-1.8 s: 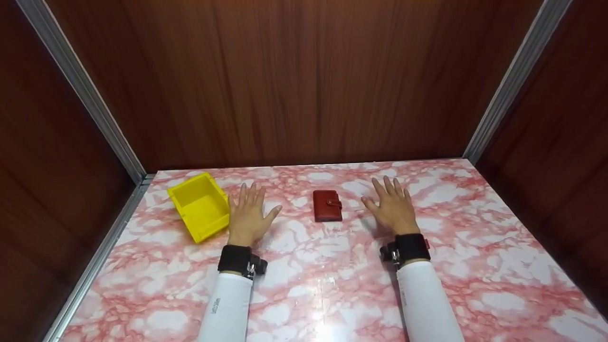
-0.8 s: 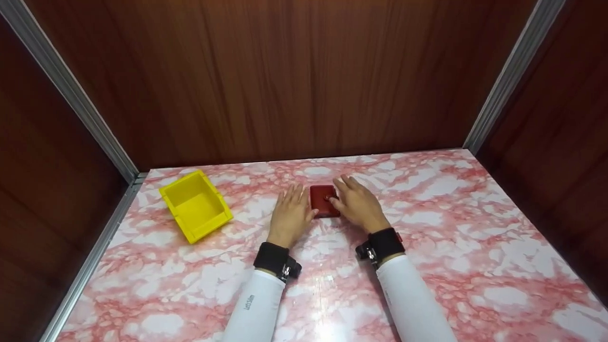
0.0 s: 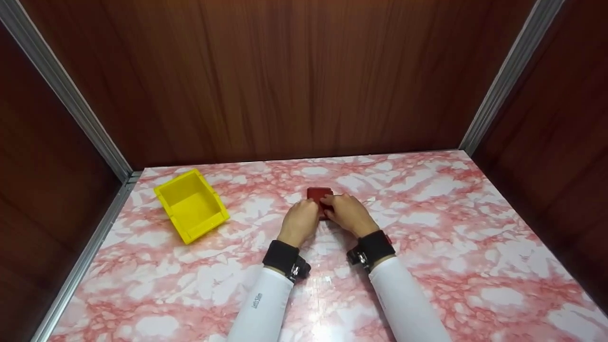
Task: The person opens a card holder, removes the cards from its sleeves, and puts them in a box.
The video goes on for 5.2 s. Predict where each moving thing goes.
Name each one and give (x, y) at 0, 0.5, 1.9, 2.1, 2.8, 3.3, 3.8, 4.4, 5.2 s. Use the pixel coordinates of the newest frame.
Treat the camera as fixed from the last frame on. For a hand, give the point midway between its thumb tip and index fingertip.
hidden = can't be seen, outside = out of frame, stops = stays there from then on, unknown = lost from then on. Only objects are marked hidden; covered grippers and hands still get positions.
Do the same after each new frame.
red leather card holder: (320, 203) (320, 205) (316, 216) (315, 221) (312, 235) (314, 248) (313, 259) stops
left hand: (320, 209) (321, 210) (316, 222) (315, 226) (310, 236) (308, 248) (311, 254) (311, 259) (311, 260)
right hand: (327, 202) (327, 204) (322, 217) (322, 223) (323, 240) (323, 255) stops

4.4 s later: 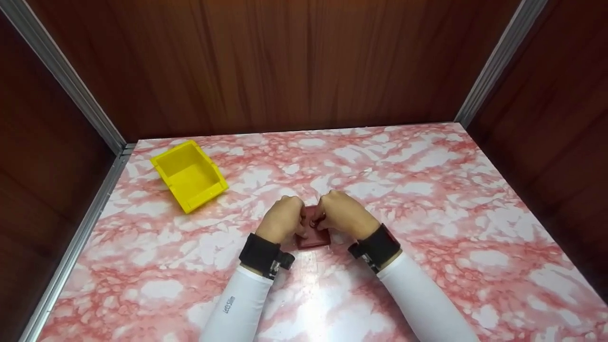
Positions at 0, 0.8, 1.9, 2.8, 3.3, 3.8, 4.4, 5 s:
left hand: (310, 226) (309, 227) (301, 218) stops

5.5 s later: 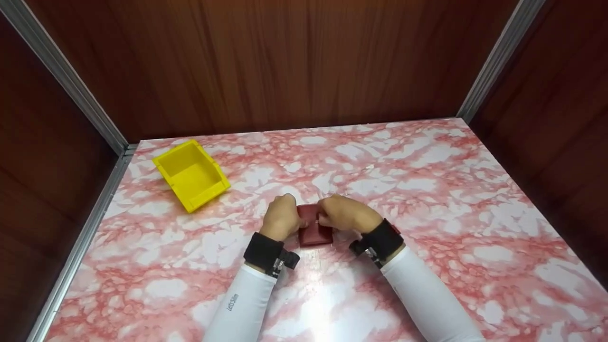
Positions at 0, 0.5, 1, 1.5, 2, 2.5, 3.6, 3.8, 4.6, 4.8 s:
left hand: (306, 214) (307, 214) (306, 214) (306, 215) (306, 215) (314, 209) (329, 216) (326, 212) (296, 203) (281, 205)
right hand: (328, 216) (352, 212) (351, 219) (349, 218) stops

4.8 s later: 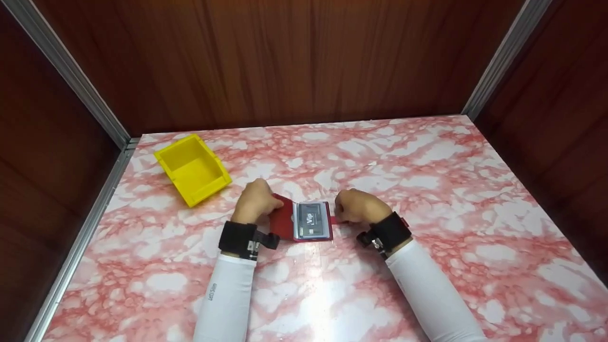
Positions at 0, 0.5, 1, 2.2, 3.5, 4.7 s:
left hand: (282, 201) (276, 210) (275, 208) (291, 218) (294, 217) (297, 218)
right hand: (347, 217) (347, 217) (347, 216) (346, 216) (326, 219) (320, 219)

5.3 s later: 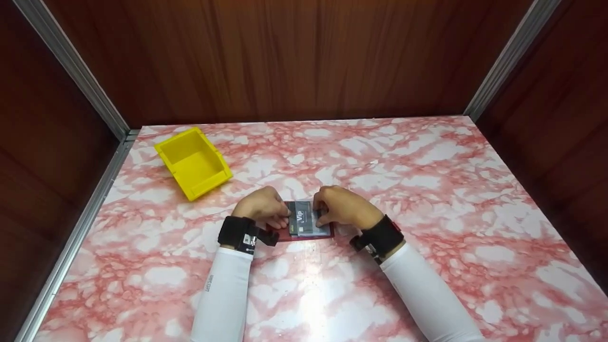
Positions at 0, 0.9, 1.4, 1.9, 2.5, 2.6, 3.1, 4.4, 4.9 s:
black VIP card: (301, 218) (304, 218) (305, 218) (301, 217) (302, 216) (303, 216) (297, 215) (289, 215) (276, 207)
left hand: (294, 214) (300, 213) (300, 212) (298, 211) (300, 211) (300, 211) (295, 209) (289, 207) (276, 200)

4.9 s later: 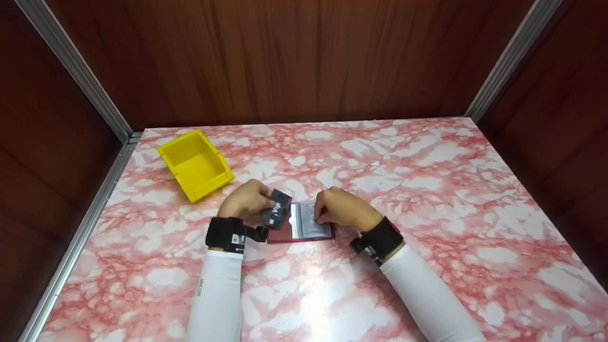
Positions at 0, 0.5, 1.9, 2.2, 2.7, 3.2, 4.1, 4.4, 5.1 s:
black VIP card: (276, 209) (226, 180) (210, 175) (204, 179) stops
left hand: (277, 201) (227, 166) (208, 166) (206, 164) (238, 162) (291, 201) (288, 219) stops

